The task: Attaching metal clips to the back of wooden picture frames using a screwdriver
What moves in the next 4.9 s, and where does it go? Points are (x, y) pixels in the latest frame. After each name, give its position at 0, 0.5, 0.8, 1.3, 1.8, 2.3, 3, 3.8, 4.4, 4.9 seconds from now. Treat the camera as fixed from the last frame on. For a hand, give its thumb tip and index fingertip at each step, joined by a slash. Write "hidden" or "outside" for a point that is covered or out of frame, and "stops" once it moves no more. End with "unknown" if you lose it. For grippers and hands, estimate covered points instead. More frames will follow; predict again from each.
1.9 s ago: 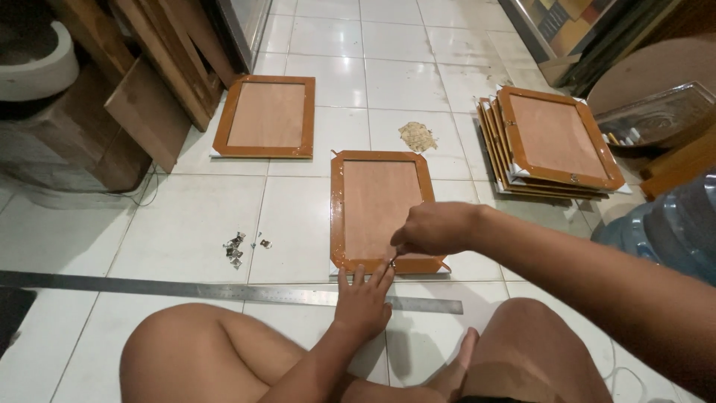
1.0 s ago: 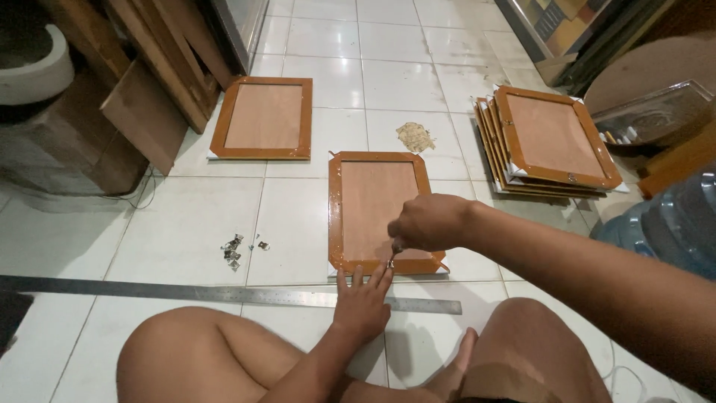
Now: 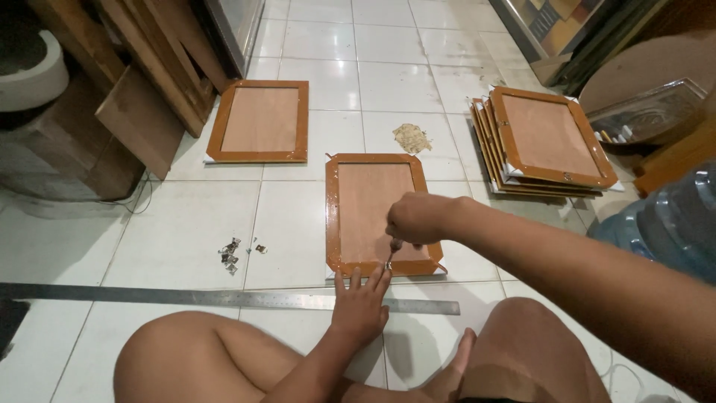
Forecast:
left hand: (386, 307)/(388, 271) (386, 307)/(387, 271) (390, 307)/(387, 271) (391, 312)/(387, 271) (393, 313)/(388, 270) (394, 314)/(389, 271) (392, 314)/(388, 271) (398, 320)/(388, 271) stops
right hand: (390, 230)/(403, 252) (412, 227)/(393, 244) (394, 245)/(399, 243) (403, 240)/(382, 222) (397, 243)/(414, 242) (413, 235)/(394, 250) (396, 235)/(392, 218) (394, 243)/(413, 244) (392, 249)/(407, 246) (416, 236)/(402, 241)

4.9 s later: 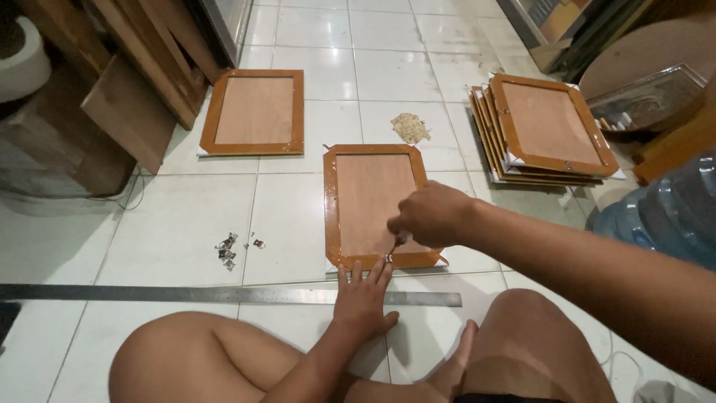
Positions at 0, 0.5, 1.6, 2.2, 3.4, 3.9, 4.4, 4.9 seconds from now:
right hand: (417, 228)/(403, 233) (392, 235)/(393, 238) (393, 236)/(412, 225) (401, 222)/(404, 238) (420, 240)/(411, 220) (385, 223)/(393, 236) (400, 236)/(392, 234) (396, 239)/(409, 229)

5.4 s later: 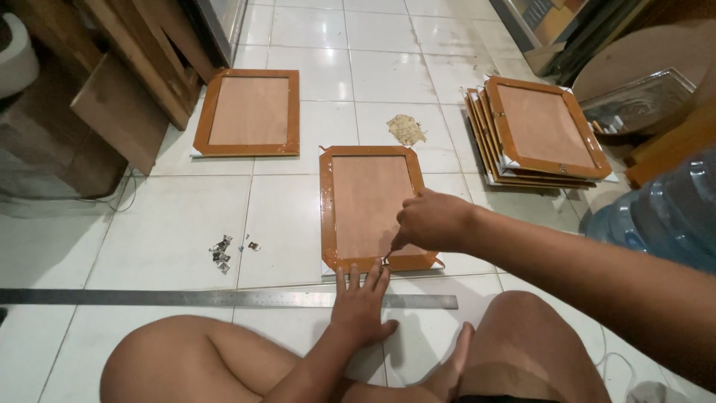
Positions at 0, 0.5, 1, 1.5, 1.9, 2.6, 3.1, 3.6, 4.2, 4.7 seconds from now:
right hand: (414, 230)/(389, 248) (397, 237)/(410, 250) (408, 241)/(394, 250) (394, 231)/(404, 251) (406, 243)/(395, 254) (428, 231)/(395, 249) (397, 227)/(389, 241) (407, 244)/(396, 253) (397, 248)/(404, 227) (401, 241)/(388, 243)

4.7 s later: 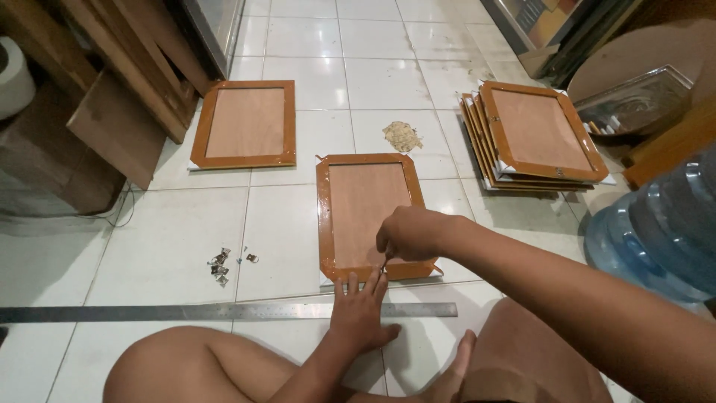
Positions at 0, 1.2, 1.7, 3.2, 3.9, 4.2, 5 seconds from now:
left hand: (399, 329)/(382, 277) (397, 328)/(384, 275) (407, 332)/(384, 276) (397, 334)/(384, 277) (397, 329)/(385, 273) (391, 318)/(386, 276) (391, 321)/(383, 278)
right hand: (397, 250)/(384, 253) (377, 248)/(405, 251) (386, 259)/(383, 255) (412, 242)/(393, 254) (399, 247)/(403, 253) (419, 252)/(395, 268) (388, 252)/(382, 253)

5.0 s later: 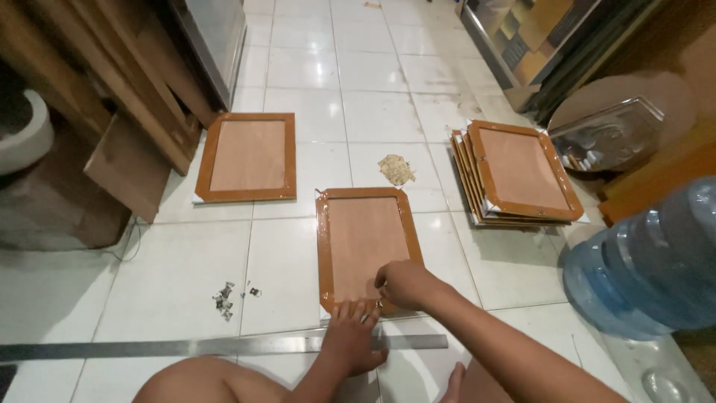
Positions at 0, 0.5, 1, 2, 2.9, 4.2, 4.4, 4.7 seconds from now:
small screwdriver: (384, 292) (387, 300) (398, 295) (392, 299) (388, 301) (399, 293) (389, 296) (383, 293)
right hand: (384, 289)/(378, 288) (400, 300)/(386, 308) (401, 303)/(392, 289) (404, 299)/(403, 305) (398, 302)/(402, 307) (392, 283)/(391, 294) (385, 302)/(390, 277) (388, 290)/(388, 298)

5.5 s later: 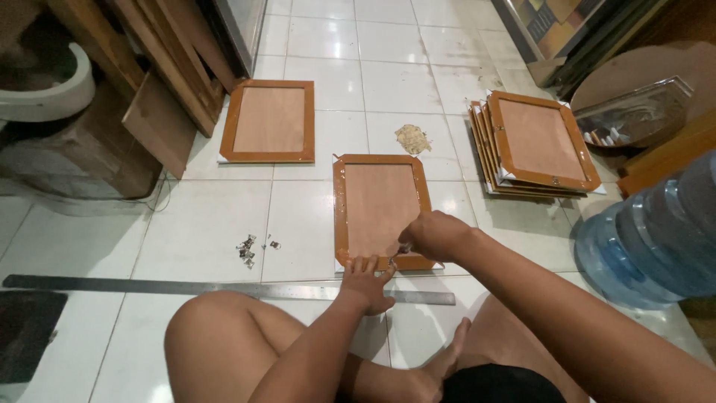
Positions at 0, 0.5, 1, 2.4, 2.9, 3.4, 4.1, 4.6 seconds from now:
right hand: (414, 248)/(407, 248) (397, 246)/(395, 234) (399, 236)/(411, 243) (397, 249)/(404, 252) (412, 251)/(401, 254) (414, 242)/(402, 241) (400, 245)/(400, 243) (404, 244)/(419, 240)

